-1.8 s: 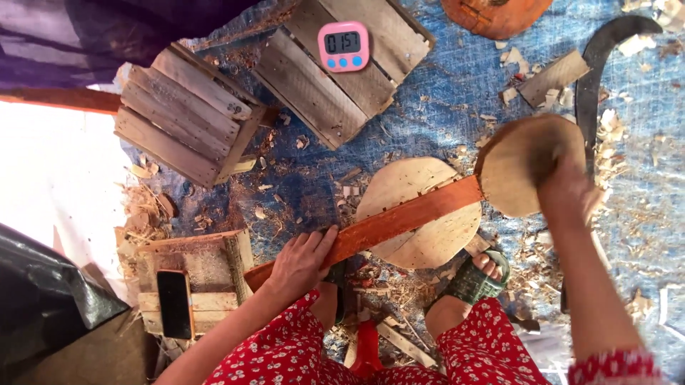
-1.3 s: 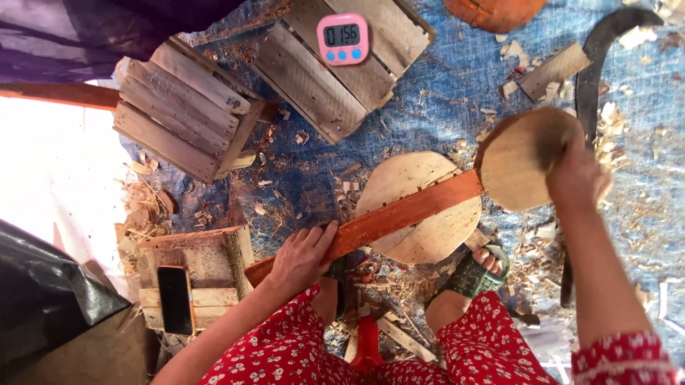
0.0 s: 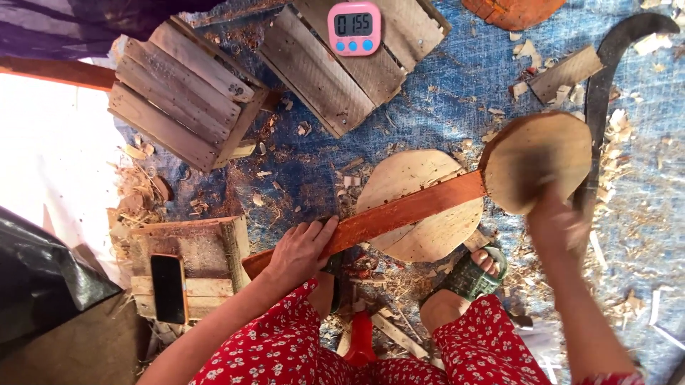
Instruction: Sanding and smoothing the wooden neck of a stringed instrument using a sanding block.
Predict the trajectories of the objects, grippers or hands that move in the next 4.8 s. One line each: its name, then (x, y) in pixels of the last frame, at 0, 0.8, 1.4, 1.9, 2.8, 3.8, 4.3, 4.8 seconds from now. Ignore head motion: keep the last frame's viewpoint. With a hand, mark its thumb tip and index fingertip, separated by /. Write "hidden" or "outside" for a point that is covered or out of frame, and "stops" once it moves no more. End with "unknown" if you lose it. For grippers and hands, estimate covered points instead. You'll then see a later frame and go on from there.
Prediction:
small dark sandpaper piece: (535, 176) (585, 160) (530, 150) (485, 143) (537, 142) (555, 164) (523, 182) (521, 196)
right hand: (533, 200)/(542, 197) (565, 168)/(572, 172) (512, 140)/(515, 133) (501, 144)/(503, 137) (536, 146)/(543, 150) (558, 174)/(560, 188) (539, 189)/(542, 202) (537, 196)/(538, 202)

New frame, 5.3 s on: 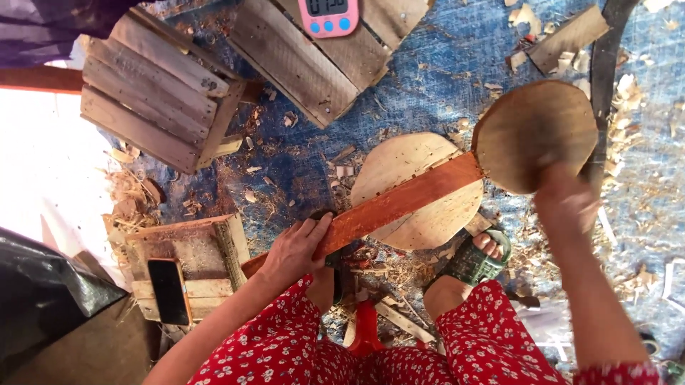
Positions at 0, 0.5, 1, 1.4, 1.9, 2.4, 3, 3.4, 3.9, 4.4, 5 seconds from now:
wooden stringed instrument with round body and reddish neck: (428, 187) (427, 187) (423, 189) (424, 188) (424, 190) (425, 188) (425, 189) (422, 190) (419, 190) (416, 190) (414, 187)
small dark sandpaper piece: (548, 160) (583, 144) (560, 106) (567, 65) (545, 67) (538, 68) (553, 67) (523, 103) (529, 103) (574, 88) (557, 74)
right hand: (548, 172)/(548, 185) (570, 158)/(572, 157) (551, 128)/(559, 114) (549, 96)/(557, 94) (544, 87)/(540, 85) (535, 91)/(526, 84) (561, 83)/(550, 71) (558, 81)/(551, 75) (528, 107)/(538, 88) (574, 95)/(577, 98) (546, 94)/(552, 89)

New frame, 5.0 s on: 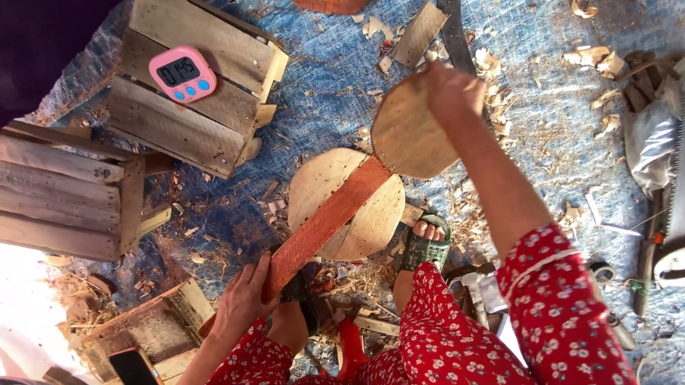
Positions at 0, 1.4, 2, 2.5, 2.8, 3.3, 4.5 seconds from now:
small dark sandpaper piece: (425, 67) (472, 100) (475, 122) (450, 141) (464, 118) (414, 137) hidden
right hand: (423, 86)/(427, 80) (471, 117)/(478, 121) (475, 137)/(480, 137) (450, 161)/(459, 160) (468, 133)/(474, 124) (426, 149)/(427, 150) (406, 112)/(400, 119)

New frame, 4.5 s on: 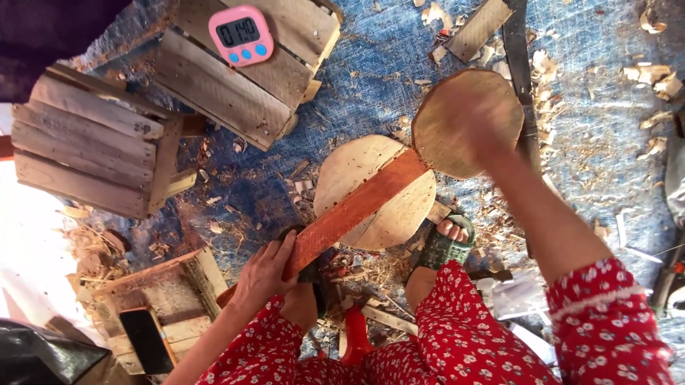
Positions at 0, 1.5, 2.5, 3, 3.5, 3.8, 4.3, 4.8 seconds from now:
small dark sandpaper piece: hidden (486, 158) hidden (495, 77) (483, 74) (473, 109) (461, 157) (459, 148)
left hand: (294, 274)/(293, 231) (295, 272)/(293, 230) (292, 272)/(291, 231) (294, 266)/(294, 230) (291, 266)/(291, 230) (295, 270)/(293, 231) (286, 258)/(289, 222) (287, 260)/(287, 223)
right hand: (453, 105)/(444, 111) (490, 173)/(496, 185) (484, 107)/(488, 105) (485, 101)/(494, 94) (476, 81)/(477, 85) (425, 141)/(432, 144) (457, 167)/(467, 172) (447, 164)/(464, 168)

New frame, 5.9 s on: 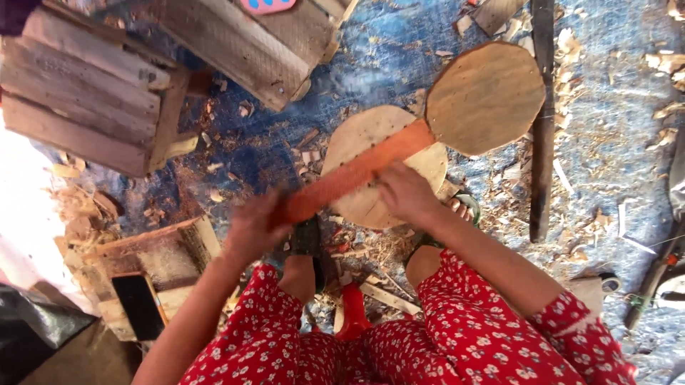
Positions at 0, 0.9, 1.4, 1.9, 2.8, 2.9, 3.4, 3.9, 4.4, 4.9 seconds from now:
wooden stringed instrument with round body and reddish neck: (385, 154) (378, 210) (476, 256) (452, 231) (445, 227) (445, 222) (447, 259) (430, 246) (381, 244) (351, 179)
small dark sandpaper piece: (377, 178) (660, 104) hidden hidden hidden hidden hidden hidden hidden (339, 161)
left hand: (291, 226)/(280, 189) (194, 264)/(219, 217) (261, 342)/(279, 297) (249, 285)/(291, 261) (213, 306)/(277, 261) (225, 300)/(279, 260) (224, 309)/(285, 308) (230, 300)/(280, 263) (219, 302)/(271, 263) (216, 263)/(258, 233)
right hand: (375, 186)/(382, 184) (679, 105)/(681, 130) (396, 262)/(395, 245) (332, 243)/(341, 244) (337, 230)/(346, 228) (282, 313)/(292, 307) (255, 345)/(235, 325) (269, 313)/(245, 289) (391, 155)/(380, 122) (343, 159)/(328, 132)

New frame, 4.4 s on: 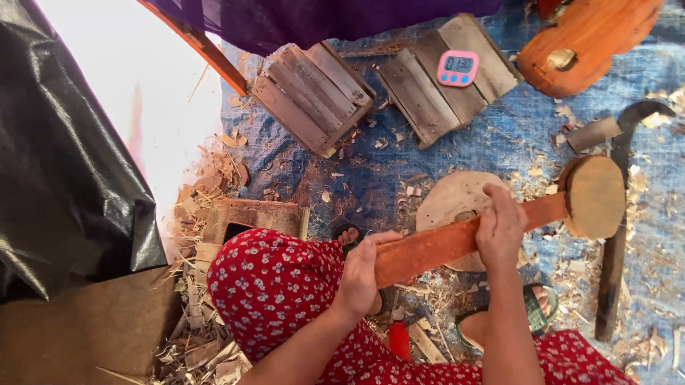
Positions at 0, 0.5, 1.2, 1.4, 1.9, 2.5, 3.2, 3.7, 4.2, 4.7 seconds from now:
wooden stringed instrument with round body and reddish neck: (508, 221) (494, 181) (519, 215) (514, 235) (530, 242) (523, 248) (531, 252) (532, 255) (526, 256) (524, 252)
small dark sandpaper piece: hidden (452, 200) hidden hidden hidden (482, 241) (576, 207) (516, 233) (452, 245) (382, 271)
left hand: (369, 237)/(401, 235) (367, 219)/(395, 216) (363, 228)/(397, 227) (361, 232)/(394, 229) (354, 235)/(390, 228) (359, 234)/(397, 228) (372, 239)/(405, 234) (367, 240)/(403, 234) (365, 242)/(400, 236) (354, 239)/(397, 236)
right hand: (489, 208)/(487, 185) (456, 199)/(450, 180) (442, 216)/(440, 191) (525, 200)/(523, 183) (445, 233)/(441, 196) (510, 238)/(519, 208) (568, 208)/(577, 206) (522, 248)/(527, 226) (464, 265)/(465, 241) (395, 292)/(383, 266)

